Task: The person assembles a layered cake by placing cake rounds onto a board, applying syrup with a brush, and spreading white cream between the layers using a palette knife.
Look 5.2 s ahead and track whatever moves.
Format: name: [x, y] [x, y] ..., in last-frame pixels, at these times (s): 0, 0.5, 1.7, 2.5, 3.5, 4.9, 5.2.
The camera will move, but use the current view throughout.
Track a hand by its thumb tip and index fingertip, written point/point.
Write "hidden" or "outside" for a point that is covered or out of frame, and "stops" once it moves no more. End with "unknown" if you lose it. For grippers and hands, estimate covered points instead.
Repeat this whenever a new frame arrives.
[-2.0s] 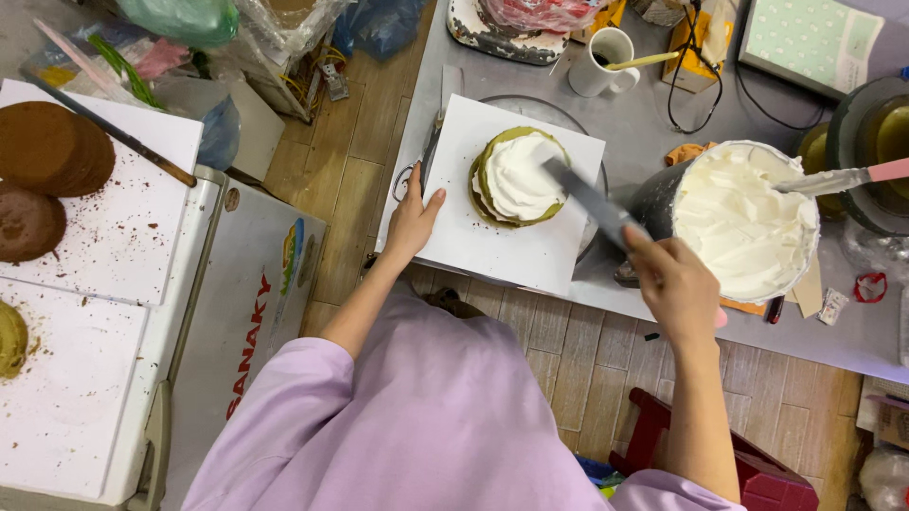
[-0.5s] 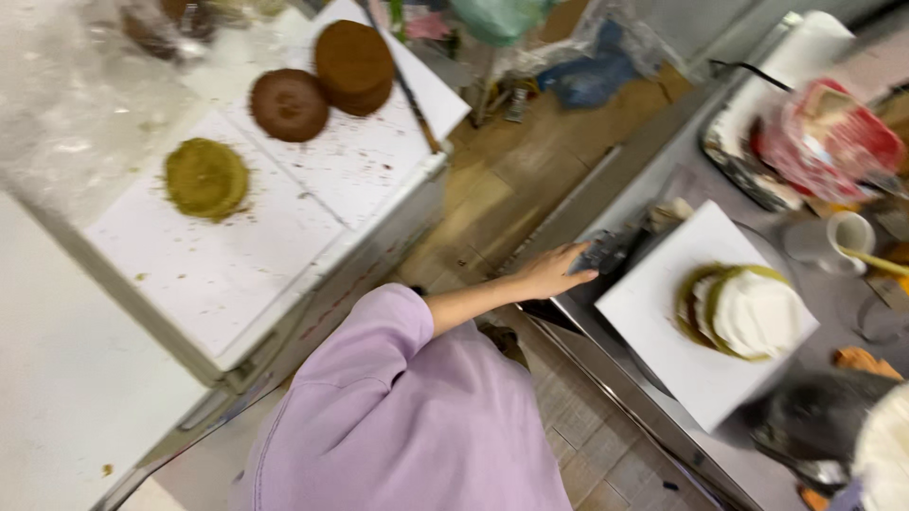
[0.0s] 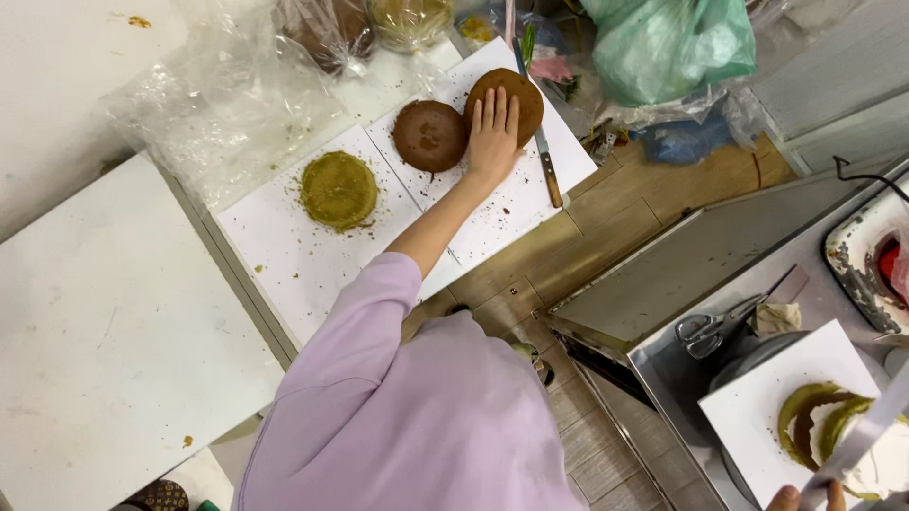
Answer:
pink-handled palette knife: [856, 443] [846, 426] [809, 449] [828, 444] [832, 453] [801, 469] [832, 471]
chocolate cake round: [504, 105] [478, 59] [810, 270] [804, 358] [790, 360] [794, 289] [794, 289]
white square board with layered cake: [807, 423] [806, 412] [751, 362] [746, 362] [745, 368] [731, 356] [743, 358]
left hand: [523, 150]/[513, 98] [473, 42]/[454, 38] [801, 282]/[842, 261] [740, 399]/[810, 395] [836, 431]/[908, 407] [764, 372]/[886, 347] [622, 280]/[650, 233]
right hand: [790, 479]/[828, 476] [777, 481]/[821, 480] [719, 443]/[793, 475] [717, 445]/[786, 468] [718, 449]/[784, 474] [724, 449]/[780, 475] [724, 454]/[771, 475]

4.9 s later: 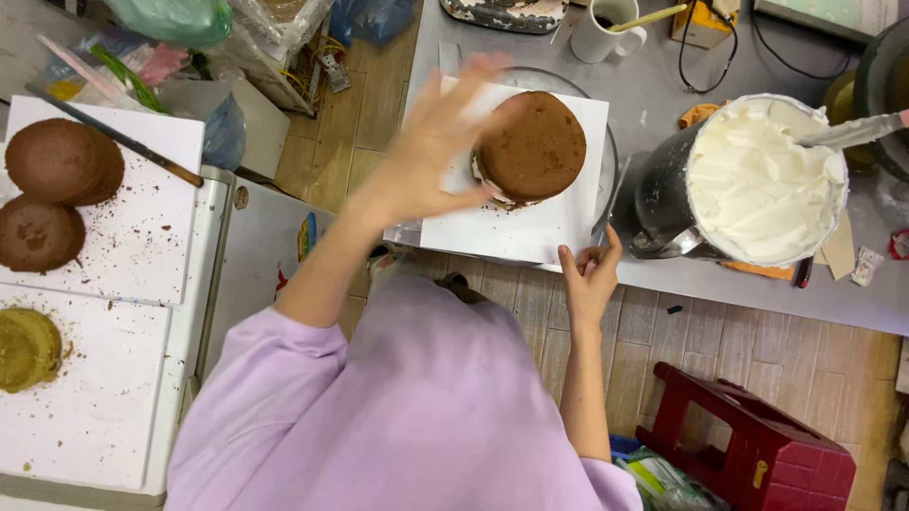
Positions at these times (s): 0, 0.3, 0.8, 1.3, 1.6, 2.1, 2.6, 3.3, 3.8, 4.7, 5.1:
pink-handled palette knife: [611, 210] [626, 192] [620, 225] [684, 352] [716, 363] [754, 223] [788, 129] [714, 190] [599, 189] [469, 131] [463, 129]
white square board with layered cake: [508, 177] [517, 172] [471, 131] [471, 131] [471, 131] [471, 131] [471, 131] [471, 131] [471, 131] [486, 166] [485, 168]
round metal cake turntable: [517, 162] [517, 162] [517, 162] [517, 162] [517, 162] [517, 162] [517, 162] [517, 162] [517, 162] [449, 222] [448, 209]
left hand: [485, 196]/[507, 108] [399, 199]/[378, 144] [468, 334]/[461, 317] [589, 330]/[607, 324] [648, 224]/[650, 217] [643, 250]/[657, 237] [595, 209]/[582, 189] [642, 196]/[624, 172] [483, 225]/[471, 213] [492, 219]/[490, 216] [521, 230]/[521, 227]
right hand: [560, 248]/[605, 227] [563, 252]/[600, 233] [577, 279]/[595, 266] [636, 373]/[648, 366] [667, 377]/[679, 370] [784, 255]/[779, 235] [820, 132]/[789, 102] [737, 207]/[731, 194] [667, 214]/[643, 186] [484, 117]/[481, 118] [483, 114]/[486, 109]

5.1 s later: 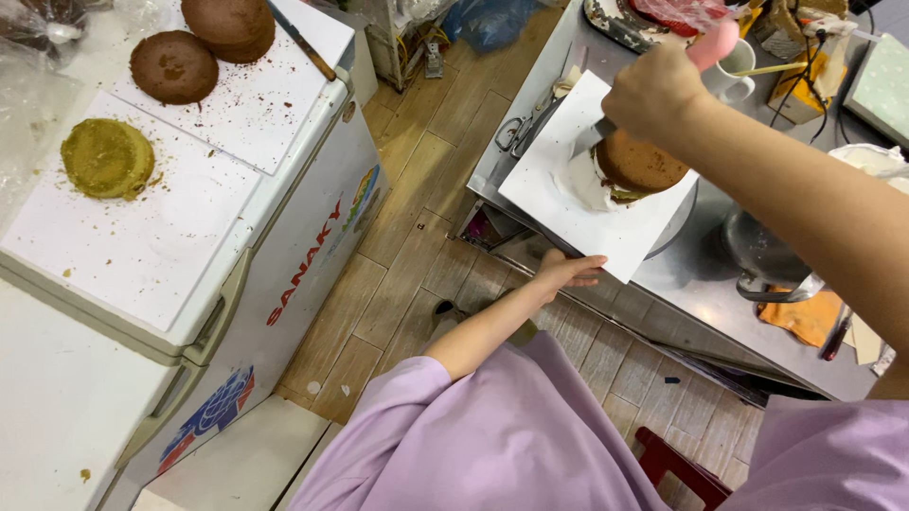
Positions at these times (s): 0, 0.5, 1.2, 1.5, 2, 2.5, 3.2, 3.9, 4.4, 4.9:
pink-handled palette knife: [608, 122] [602, 143] [617, 164] [613, 174] [741, 206] [858, 336] outside outside outside [630, 172]
white square board with layered cake: [604, 177] [602, 177] [596, 155] [601, 158] [634, 191] [617, 209] [622, 214] [635, 214] [649, 198] [632, 189]
round metal cake turntable: [614, 182] [610, 186] [605, 177] [601, 182] [619, 201] [606, 214] [612, 216] [622, 216] [631, 209] [617, 200]
left hand: [601, 262]/[598, 260] [580, 255]/[578, 252] [499, 154]/[496, 149] [579, 246]/[565, 235] [542, 216]/[525, 194] [524, 209]/[504, 191] [525, 214]/[510, 195] [533, 214]/[521, 195] [551, 219]/[523, 203] [556, 216]/[524, 194]
right hand: [641, 113]/[646, 110] [630, 132]/[637, 128] [660, 147]/[665, 144] [652, 157]/[659, 153] [797, 232]/[785, 206] [814, 382]/[837, 367] outside outside outside [678, 171]/[685, 167]

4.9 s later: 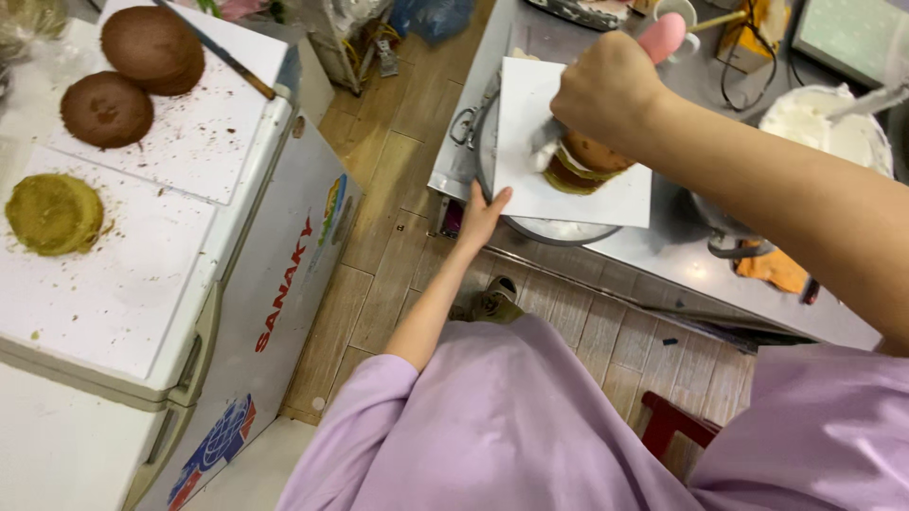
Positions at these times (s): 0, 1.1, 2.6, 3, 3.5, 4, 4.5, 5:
pink-handled palette knife: [557, 128] [555, 119] [553, 153] [533, 128] [549, 145] [546, 127] [555, 145] [561, 150]
white square board with layered cake: [572, 149] [571, 148] [566, 151] [554, 145] [559, 147] [555, 138] [548, 135] [562, 141]
round metal cake turntable: [561, 163] [561, 163] [562, 147] [551, 142] [559, 145] [553, 145] [551, 149] [554, 152]
left hand: [509, 189]/[478, 175] [540, 226]/[538, 225] [497, 176]/[481, 168] [549, 226]/[545, 220] [506, 204]/[491, 181] [530, 211]/[525, 208] [471, 148]/[456, 150] [515, 194]/[493, 192]
right hand: [600, 118]/[606, 113] [598, 113]/[604, 109] [594, 137]/[605, 135] [571, 117]/[581, 117] [594, 124]/[602, 121] [587, 103]/[600, 105] [590, 118]/[599, 115] [594, 125]/[603, 124]

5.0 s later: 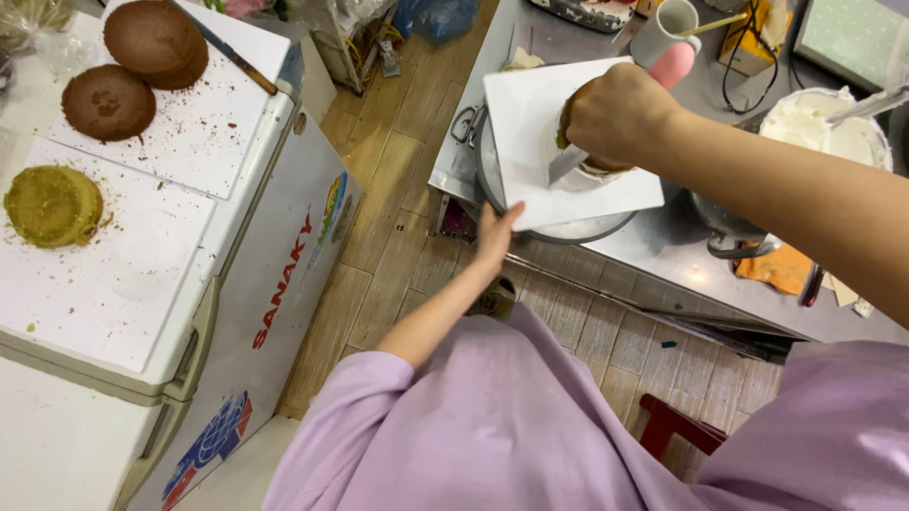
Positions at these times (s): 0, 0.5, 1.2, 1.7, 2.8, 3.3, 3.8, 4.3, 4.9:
pink-handled palette knife: [571, 160] [539, 136] [547, 156] [582, 160] [876, 312] [857, 200] [901, 203] [854, 206] [849, 199]
white square board with layered cake: [571, 145] [562, 142] [569, 151] [571, 154] [569, 170] [567, 175] [562, 170] [567, 176] [569, 176]
round metal cake turntable: [562, 156] [553, 145] [561, 146] [567, 153] [566, 175] [565, 179] [561, 173] [566, 179] [568, 178]
left hand: [522, 200]/[499, 196] [553, 225]/[535, 218] [506, 198]/[485, 188] [540, 216]/[520, 208] [501, 208]/[498, 204] [500, 212]/[500, 209] stops
right hand: [606, 135]/[616, 134] [583, 116]/[592, 113] [581, 133]/[593, 132] [624, 148]/[639, 138] [885, 390]/outside [891, 221]/[893, 226] outside [879, 230]/[867, 231] [875, 215]/[869, 217]

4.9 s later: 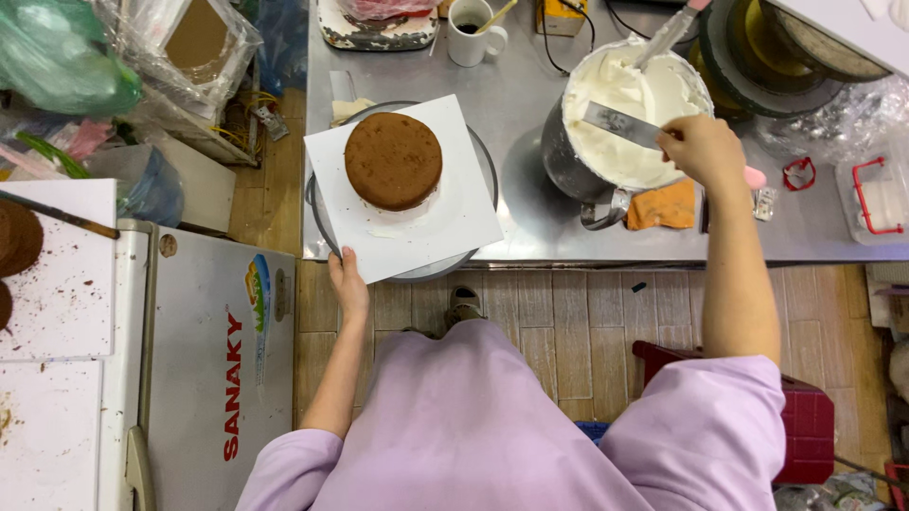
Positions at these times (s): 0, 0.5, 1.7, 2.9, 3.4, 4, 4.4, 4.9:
pink-handled palette knife: [639, 132] [633, 139] [344, 191] [368, 183] [353, 169] [577, 93] [657, 203] [756, 215]
white square board with layered cake: [403, 189] [412, 182] [407, 177] [409, 174] [400, 169] [407, 180] [402, 183] [406, 188]
left hand: [343, 248]/[351, 246] [356, 243]/[354, 237] [422, 268]/[422, 260] [330, 231]/[342, 227] [373, 248]/[377, 240] [352, 249]/[358, 243] [366, 265]/[371, 254] [361, 270]/[367, 258]
right hand: [662, 140]/[662, 142] [677, 182]/[660, 145] [366, 162]/[358, 157] [387, 155]/[384, 146] [383, 136]/[381, 134] [622, 127]/[606, 91] [653, 258]/[660, 239] [816, 246]/[809, 235]

